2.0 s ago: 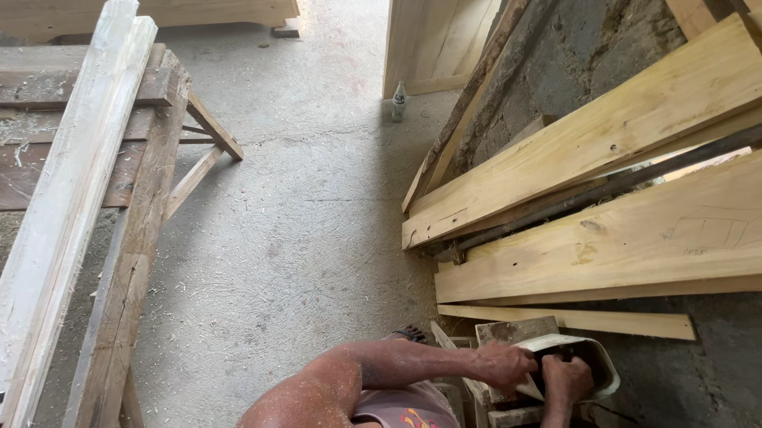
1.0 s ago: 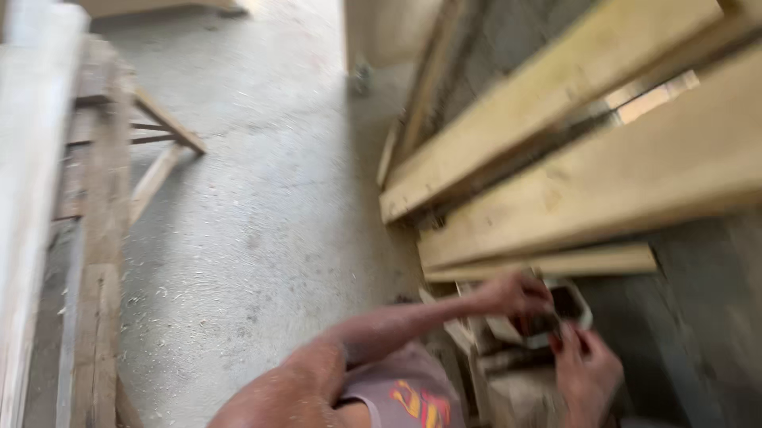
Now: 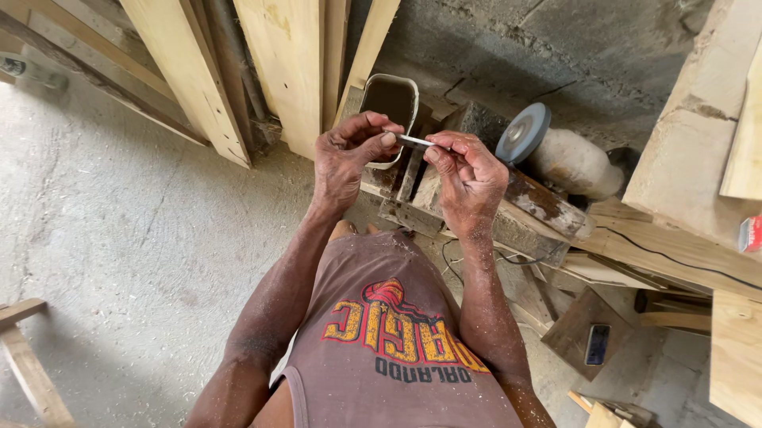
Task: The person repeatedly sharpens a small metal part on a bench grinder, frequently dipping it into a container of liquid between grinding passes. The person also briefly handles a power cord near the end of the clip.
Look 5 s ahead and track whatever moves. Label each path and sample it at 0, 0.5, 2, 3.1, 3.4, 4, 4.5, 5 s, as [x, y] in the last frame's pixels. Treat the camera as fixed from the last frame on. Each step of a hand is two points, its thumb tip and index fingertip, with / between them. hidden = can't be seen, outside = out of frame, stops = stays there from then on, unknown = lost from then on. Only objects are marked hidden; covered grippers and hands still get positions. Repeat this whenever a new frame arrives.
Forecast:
small slotted metal planer blade: [413, 140] [406, 113] [412, 118] [405, 106] [402, 105] hidden hidden [448, 148]
left hand: [387, 138]/[383, 119] [378, 126]/[372, 103] [388, 107]/[393, 101] [388, 89]/[393, 84] [385, 89]/[390, 84] [364, 140]/[360, 130] [361, 144]/[360, 135] [426, 144]/[427, 134]
right hand: [435, 148]/[436, 138] [413, 104]/[416, 95] [416, 99]/[405, 108] [415, 128]/[409, 119] [410, 130]/[407, 121] [396, 117]/[397, 107] [380, 110]/[380, 112] [471, 163]/[473, 155]

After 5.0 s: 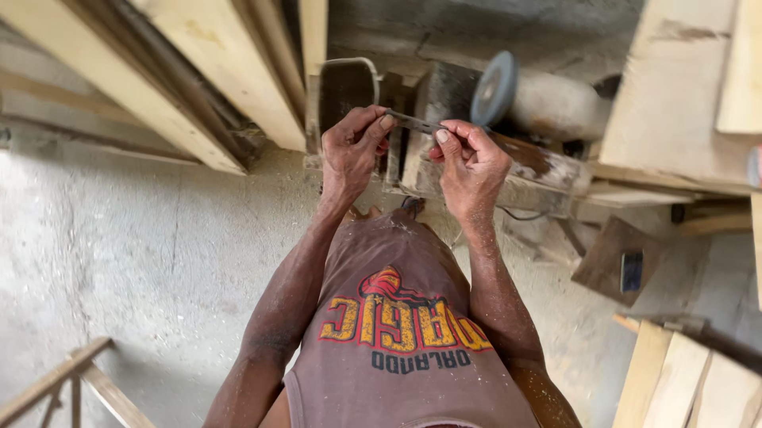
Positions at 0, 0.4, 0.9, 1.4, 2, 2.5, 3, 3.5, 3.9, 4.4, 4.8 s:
small slotted metal planer blade: [413, 122] [478, 132] [481, 140] [493, 149] [464, 139] [493, 154] [464, 142] [492, 153] [476, 147] [464, 140] [495, 152]
left hand: [389, 124]/[389, 111] [459, 126]/[455, 121] [462, 132]/[449, 131] [468, 135]/[463, 133] [439, 128]/[433, 128] [465, 140]/[462, 137] [439, 133]/[435, 130] [462, 138]/[459, 138] [452, 136]/[447, 134] [439, 129]/[435, 128] [468, 138]/[464, 137]
right hand: [441, 134]/[442, 125] [503, 140]/[507, 136] [504, 146]/[507, 151] [522, 159]/[521, 164] [489, 147]/[494, 155] [514, 161]/[518, 168] [492, 150]/[494, 153] [514, 158]/[517, 164] [502, 156]/[504, 161] [495, 146]/[495, 152] [521, 161]/[523, 165]

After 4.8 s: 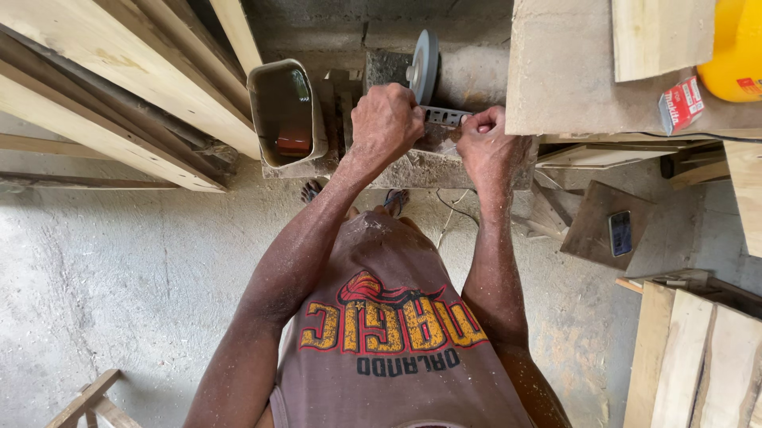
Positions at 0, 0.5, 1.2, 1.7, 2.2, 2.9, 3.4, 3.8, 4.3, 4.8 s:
small slotted metal planer blade: [444, 117] [406, 110] [446, 117] [406, 109] [425, 112] [406, 109] [425, 112] [439, 114] [396, 105] [440, 115]
left hand: [411, 105]/[408, 105] [380, 102]/[376, 100] [412, 104]/[409, 104] [374, 100]/[371, 98] [393, 102]/[389, 103] [375, 100]/[374, 100] [390, 101]/[387, 104] [402, 101]/[399, 102] [361, 97]/[361, 96] [404, 102]/[403, 101]
right hand: [474, 123]/[476, 127] [441, 112]/[443, 117] [473, 124]/[476, 131] [436, 113]/[440, 116] [454, 114]/[458, 122] [440, 112]/[442, 119] [453, 114]/[456, 122] [465, 119]/[467, 126] [426, 111]/[431, 116] [467, 120]/[471, 127]

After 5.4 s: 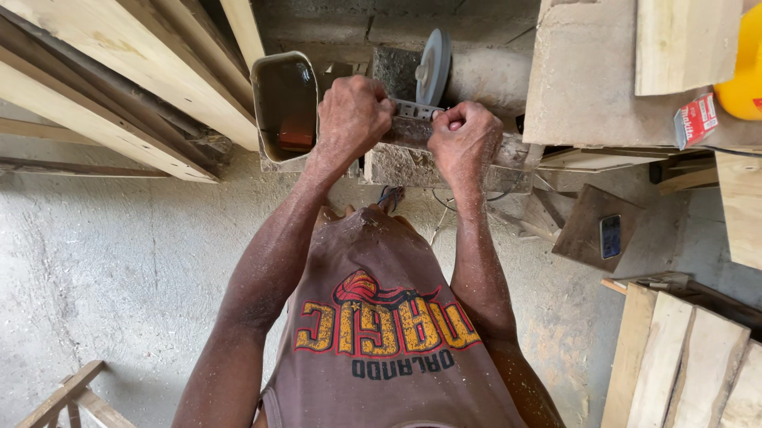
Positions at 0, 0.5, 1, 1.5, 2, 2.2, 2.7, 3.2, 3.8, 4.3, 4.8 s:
small slotted metal planer blade: [414, 111] [432, 115] [426, 114] [412, 110] [445, 121] [427, 116] [408, 111] [452, 121] [408, 111] [443, 118] [435, 119]
left hand: [383, 100]/[383, 100] [398, 101]/[396, 103] [394, 103]/[394, 104] [380, 101]/[378, 101] [412, 111]/[410, 108] [392, 103]/[392, 105] [374, 99]/[374, 98] [421, 110]/[417, 106] [375, 100]/[375, 99] [407, 104]/[407, 104] [401, 107]/[400, 107]
right hand: [446, 116]/[448, 121] [463, 118]/[465, 127] [459, 119]/[460, 127] [444, 115]/[447, 123] [471, 127]/[474, 134] [458, 121]/[459, 129] [439, 116]/[443, 121] [478, 131]/[479, 138] [439, 117]/[442, 122] [474, 121]/[476, 128] [465, 126]/[465, 132]

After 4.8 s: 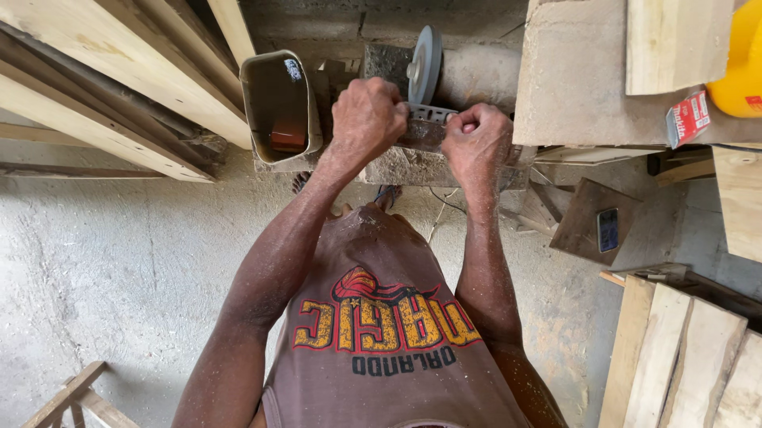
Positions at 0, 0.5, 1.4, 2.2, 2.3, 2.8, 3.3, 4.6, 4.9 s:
small slotted metal planer blade: [429, 114] [391, 105] hidden hidden hidden hidden hidden hidden hidden
left hand: [395, 102]/[393, 102] [363, 95]/[358, 94] unknown
right hand: [459, 120]/[460, 127] [422, 109]/[427, 114] [280, 76]/[285, 59] [258, 74]/[268, 60] [261, 80]/[270, 66] [247, 78]/[261, 63] [245, 69]/[262, 52] [237, 69]/[230, 53] [220, 43]/[209, 16]

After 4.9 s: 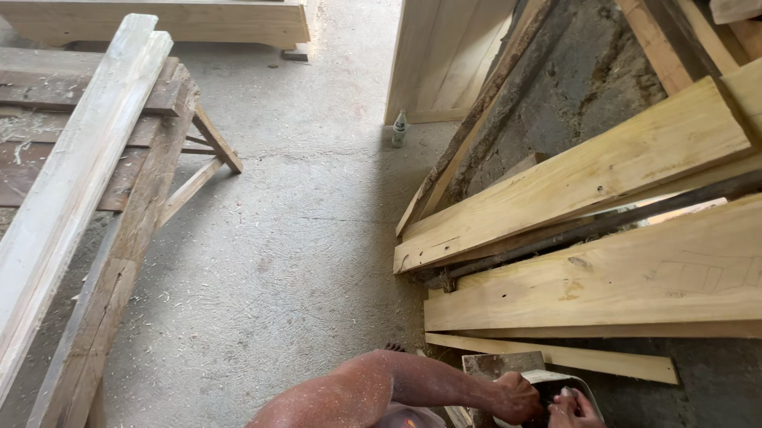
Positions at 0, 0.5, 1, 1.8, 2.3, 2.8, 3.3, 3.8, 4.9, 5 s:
small slotted metal planer blade: hidden [587, 424] outside outside outside outside outside outside stops
left hand: [531, 425]/[526, 415] outside/[575, 421] outside outside outside outside outside outside stops
right hand: [552, 376]/[562, 363] [616, 391]/[603, 397] outside outside outside outside outside outside outside outside

